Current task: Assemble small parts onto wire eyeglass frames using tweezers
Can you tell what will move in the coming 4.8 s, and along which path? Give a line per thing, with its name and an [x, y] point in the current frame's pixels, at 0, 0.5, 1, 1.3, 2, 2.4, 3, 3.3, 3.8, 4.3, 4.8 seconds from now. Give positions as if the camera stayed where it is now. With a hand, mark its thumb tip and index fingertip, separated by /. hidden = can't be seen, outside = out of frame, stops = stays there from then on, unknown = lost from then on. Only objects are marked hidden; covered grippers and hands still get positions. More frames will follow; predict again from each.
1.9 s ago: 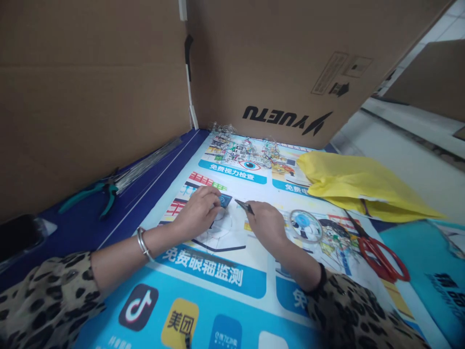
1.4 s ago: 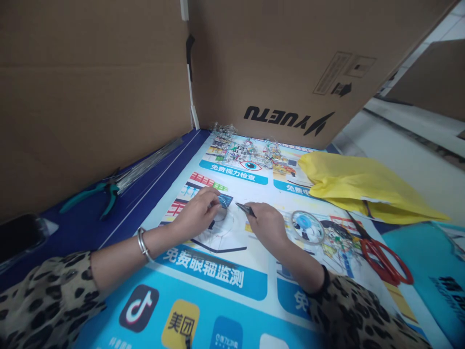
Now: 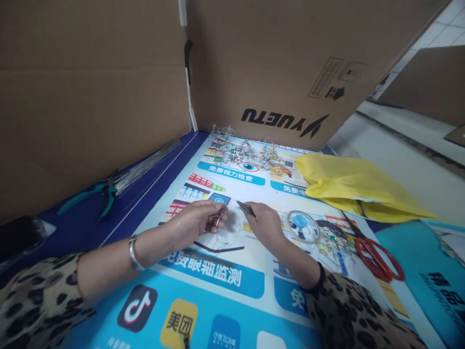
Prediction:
needle-nose pliers with yellow handles: [248, 208] [248, 210] [247, 210] [247, 211] [265, 199] [259, 210] [250, 218] stops
thin wire ring frame with small parts: [225, 221] [227, 230] [227, 230] [227, 230] [224, 224] [226, 222] [225, 225] [228, 227] [228, 228] stops
left hand: [224, 206]/[227, 212] [227, 215]/[231, 219] [228, 215]/[230, 223] [229, 215]/[225, 223] [224, 210]/[223, 217] [221, 206]/[219, 214] [223, 209]/[220, 217] [226, 214]/[223, 222] [226, 216]/[223, 223] [224, 220]/[223, 225] [224, 220]/[225, 225]
right hand: [245, 210]/[241, 208] [245, 210]/[241, 208] [245, 211]/[240, 209] [245, 211]/[241, 209] [261, 193]/[252, 199] [244, 206]/[242, 211] [252, 219]/[247, 214] [250, 219]/[248, 211] [250, 217]/[249, 212] [254, 215]/[253, 212] [251, 214]/[250, 209]

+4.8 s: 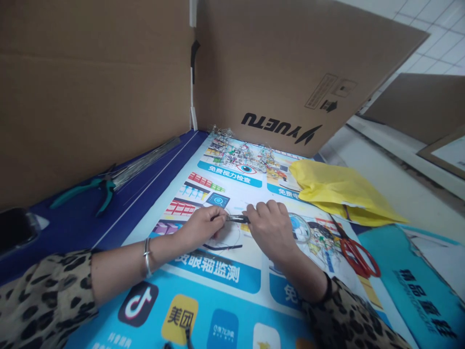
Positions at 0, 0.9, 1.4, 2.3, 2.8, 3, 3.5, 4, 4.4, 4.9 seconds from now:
right hand: [251, 214]/[249, 209] [250, 217]/[252, 220] [246, 215]/[252, 219] [250, 219]/[252, 222] [244, 216]/[252, 221] [244, 217]/[252, 222] [246, 222]/[250, 224] stops

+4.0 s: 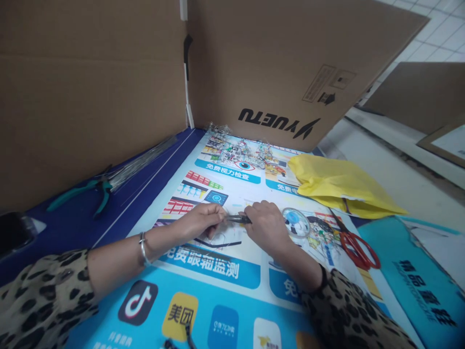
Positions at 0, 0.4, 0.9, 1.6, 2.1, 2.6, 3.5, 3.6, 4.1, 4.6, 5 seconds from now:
needle-nose pliers with yellow handles: [246, 219] [245, 218] [245, 218] [249, 210] [249, 210] [249, 210] [250, 210] [250, 211] [248, 213] stops
thin wire ring frame with small parts: [227, 227] [226, 226] [226, 226] [225, 223] [224, 218] [225, 216] [225, 216] [225, 217] [222, 219] stops
left hand: [227, 215]/[223, 222] [226, 216]/[222, 223] [226, 215]/[222, 222] [228, 212]/[224, 218] [223, 204]/[222, 210] [222, 204]/[224, 208] [224, 209]/[225, 201] [225, 209]/[225, 202] [226, 216]/[220, 212] [229, 216]/[231, 218] [229, 216]/[227, 219]
right hand: [247, 218]/[248, 218] [246, 216]/[248, 217] [246, 217]/[247, 218] [249, 213]/[245, 209] [253, 213]/[248, 209] [251, 212]/[247, 210] [252, 213]/[248, 213] [252, 213]/[249, 214] [249, 215]/[248, 216] stops

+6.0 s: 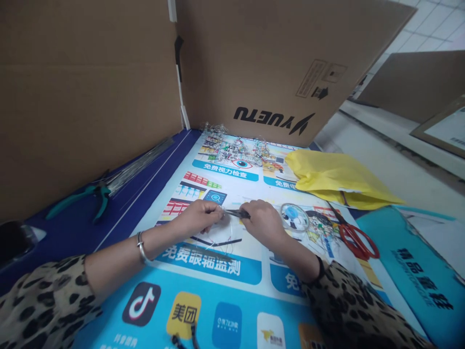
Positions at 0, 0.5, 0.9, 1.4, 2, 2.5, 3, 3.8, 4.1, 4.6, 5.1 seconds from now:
right hand: [245, 215]/[243, 215] [244, 215]/[241, 215] [243, 217]/[240, 215] [248, 217]/[244, 214] [245, 215]/[244, 215] [240, 215]/[240, 216] [241, 216]/[238, 214] [239, 216]/[235, 213] [239, 217]/[235, 213] [242, 216]/[237, 213] [239, 207]/[243, 211]

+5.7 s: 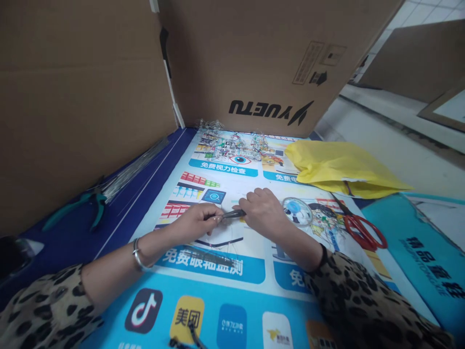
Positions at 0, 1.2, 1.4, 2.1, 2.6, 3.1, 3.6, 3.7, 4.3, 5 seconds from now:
left hand: [221, 221]/[220, 228] [222, 220]/[220, 228] [221, 221]/[220, 228] [218, 220]/[220, 226] [221, 216]/[219, 224] [222, 213]/[219, 219] [221, 214]/[217, 220] [220, 214]/[217, 220] [221, 212]/[217, 217] [221, 207]/[220, 211]

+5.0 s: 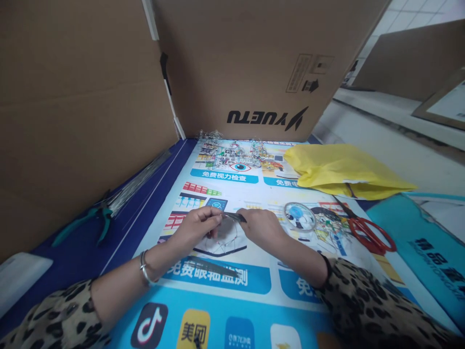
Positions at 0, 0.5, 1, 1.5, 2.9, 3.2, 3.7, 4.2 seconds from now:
needle-nose pliers with yellow handles: [240, 218] [244, 216] [244, 220] [249, 221] [243, 218] [248, 213] [246, 208] [246, 199]
thin wire ring frame with small parts: [225, 230] [224, 226] [222, 226] [228, 227] [227, 232] [231, 226] stops
left hand: [223, 216]/[222, 220] [222, 211]/[218, 222] [216, 205]/[214, 215] [221, 214]/[221, 211] [208, 225]/[219, 229] [213, 229]/[223, 229] [213, 230]/[223, 233] [212, 218]/[222, 213]
right hand: [241, 220]/[240, 220] [240, 218]/[240, 220] [233, 231]/[226, 221] [245, 225]/[244, 229] [251, 213]/[247, 213] [258, 214]/[254, 213] [257, 207]/[253, 209] [242, 205]/[250, 201]

